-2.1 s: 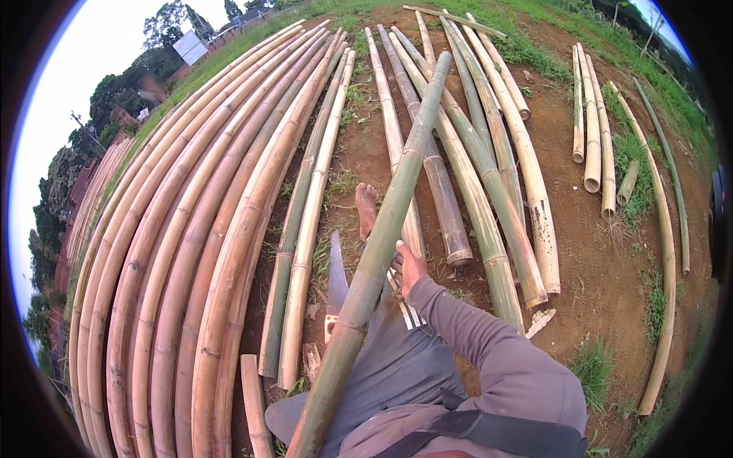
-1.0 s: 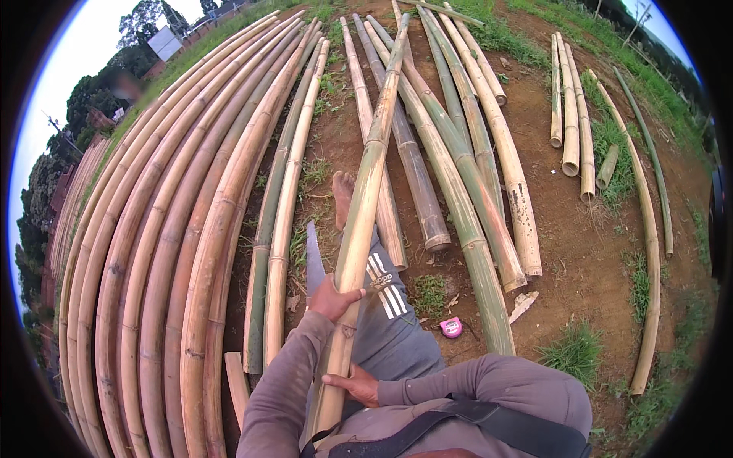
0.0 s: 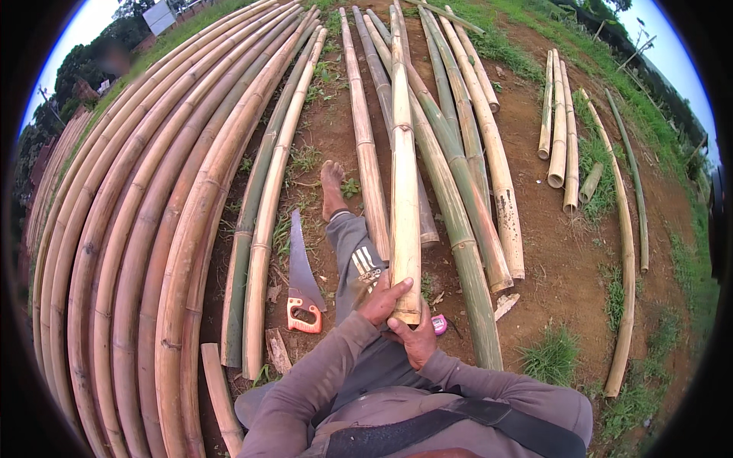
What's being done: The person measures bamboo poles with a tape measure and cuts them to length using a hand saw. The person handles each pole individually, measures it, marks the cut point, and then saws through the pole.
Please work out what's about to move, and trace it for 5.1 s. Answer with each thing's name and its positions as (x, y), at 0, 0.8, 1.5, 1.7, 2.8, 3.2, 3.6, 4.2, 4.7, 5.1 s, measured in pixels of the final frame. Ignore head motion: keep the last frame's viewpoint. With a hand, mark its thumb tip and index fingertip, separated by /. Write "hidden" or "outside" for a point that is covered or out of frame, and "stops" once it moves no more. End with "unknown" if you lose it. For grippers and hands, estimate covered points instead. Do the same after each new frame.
green and cream bamboo pole: (403, 155) (467, 153) (461, 153) (458, 146) stops
left hand: (412, 280)/(404, 269) (305, 363)/(295, 352) stops
right hand: (392, 319)/(408, 292) (493, 281)/(512, 269) (495, 272)/(509, 261) (523, 242)/(532, 223) (516, 142)/(505, 115) (513, 139)/(501, 109) (514, 162)/(516, 142) (521, 228)/(529, 209) (549, 133)/(547, 106) (535, 146)/(522, 122)

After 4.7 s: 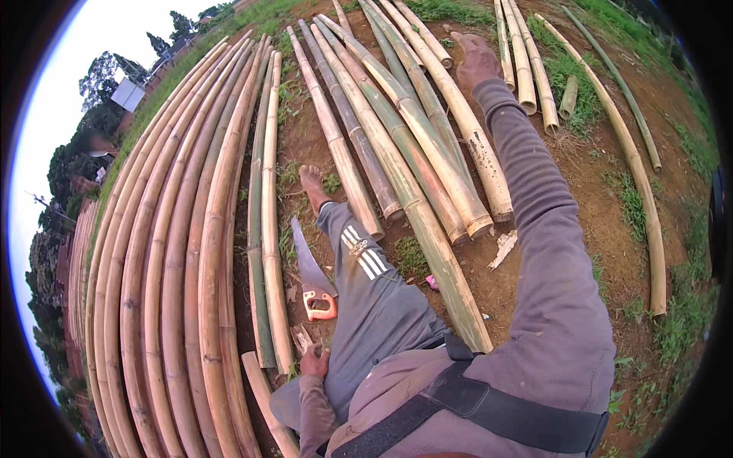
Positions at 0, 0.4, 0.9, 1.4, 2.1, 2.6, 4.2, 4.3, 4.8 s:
left hand: (328, 351)/(318, 345) (329, 351)/(320, 345) (331, 350)/(321, 345) (332, 350)/(322, 344) (336, 348)/(326, 342) (336, 342)/(333, 340) (296, 369)/(285, 365) (292, 370)/(280, 366) (240, 410)/(215, 404)
right hand: (466, 60)/(454, 36) (461, 78)/(440, 62) (438, 78)/(416, 66) (400, 64)/(374, 55) (350, 264)/(343, 251) (363, 286)/(362, 272) stops

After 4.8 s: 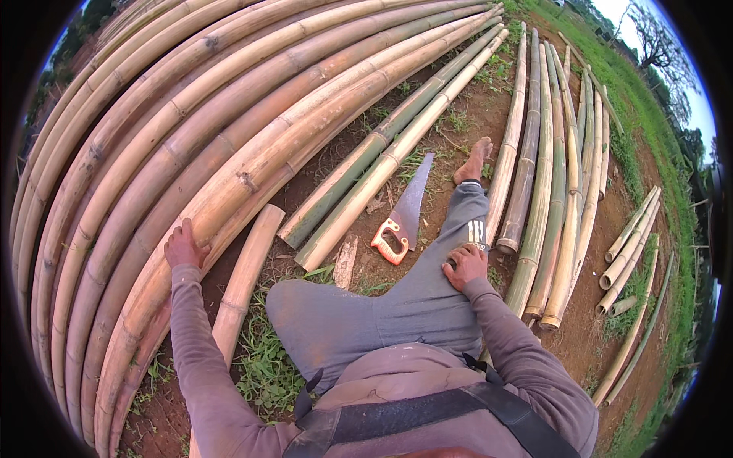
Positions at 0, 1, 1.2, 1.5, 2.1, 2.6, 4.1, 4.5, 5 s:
long reddish-tan bamboo pole: (229, 232) (229, 232) (229, 232) (236, 223) (257, 248) (244, 277) (261, 237) stops
left hand: (209, 247)/(188, 217) (230, 238)/(202, 229) (211, 263)/(204, 279) (187, 276)/(202, 281) (184, 308)/(200, 307) (200, 361)/(197, 372) (315, 330)/(291, 304) (304, 321)/(283, 294) (313, 319)/(291, 292)
right hand: (445, 266)/(453, 257) (448, 250)/(457, 239) (425, 230)/(429, 218) (355, 164)/(361, 164) (329, 134)/(331, 146) (314, 192)/(326, 206) (383, 244)/(388, 240) (490, 247)/(493, 244) (475, 315)/(489, 311)

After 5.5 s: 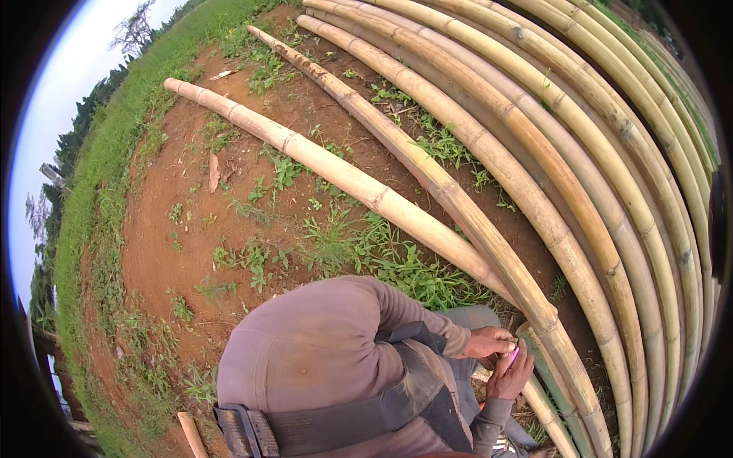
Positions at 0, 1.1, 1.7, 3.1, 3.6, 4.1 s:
long reddish-tan bamboo pole: (521, 286) (508, 296) (564, 354) (495, 252) (490, 246) (490, 246)
pink tape measure with yellow blade: (513, 356) (515, 439) (514, 447) (502, 329) (477, 272) (396, 139)
left hand: (513, 348)/(512, 352) (434, 227)/(450, 200) (541, 349)/(558, 325) (410, 150)/(413, 150) (354, 139)/(344, 131) (363, 229)/(344, 209)
right hand: (506, 356)/(522, 344) (489, 430)/(499, 422) (503, 430)/(511, 424) (500, 332)/(505, 325) (488, 279)/(486, 275) (409, 135)/(411, 141)

